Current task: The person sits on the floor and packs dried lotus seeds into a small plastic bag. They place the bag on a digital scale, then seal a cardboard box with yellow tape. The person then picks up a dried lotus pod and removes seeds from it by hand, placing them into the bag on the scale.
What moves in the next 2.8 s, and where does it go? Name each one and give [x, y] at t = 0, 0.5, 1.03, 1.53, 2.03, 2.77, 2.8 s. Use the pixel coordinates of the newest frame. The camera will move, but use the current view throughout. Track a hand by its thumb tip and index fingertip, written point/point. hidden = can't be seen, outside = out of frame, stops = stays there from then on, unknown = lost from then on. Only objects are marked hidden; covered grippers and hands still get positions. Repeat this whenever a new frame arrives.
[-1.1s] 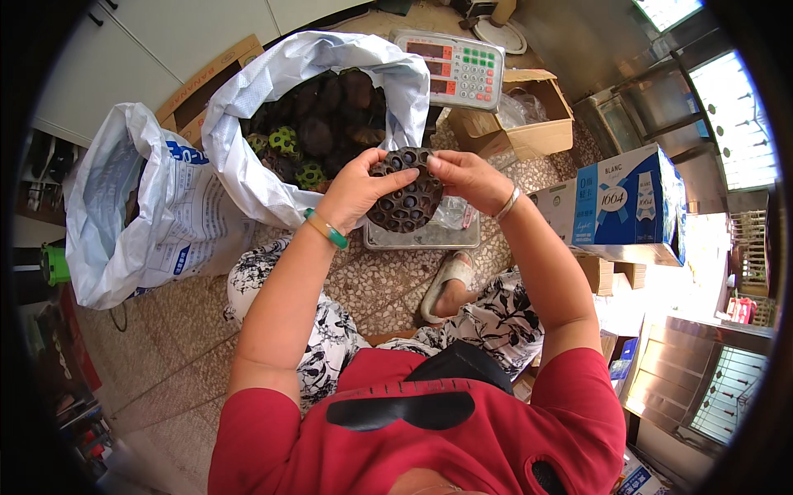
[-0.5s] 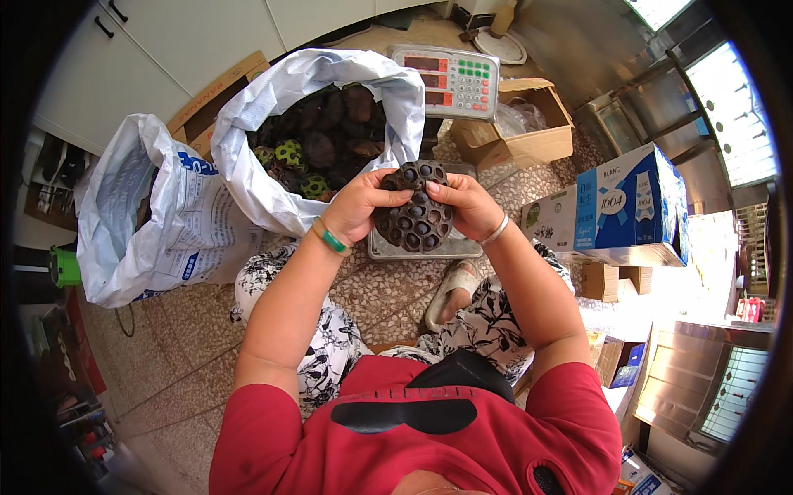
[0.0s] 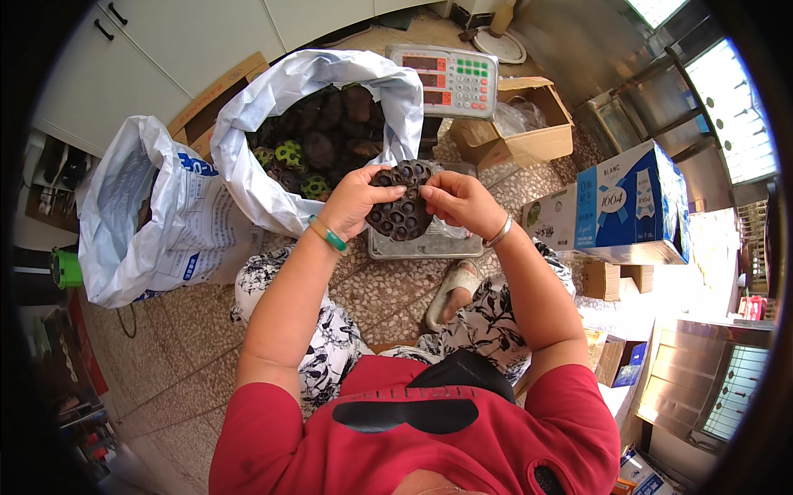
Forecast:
left hand: [404, 187]/[407, 175] [405, 197]/[408, 177] [402, 202]/[406, 182] [410, 198]/[404, 177] [410, 201]/[412, 188] [412, 206]/[397, 192] [412, 208]/[398, 193]
right hand: [426, 192]/[430, 195] [433, 172]/[430, 197] [415, 183]/[420, 212] [416, 183]/[420, 184] [427, 173]/[427, 189] [413, 182]/[421, 215] [408, 187]/[419, 216]

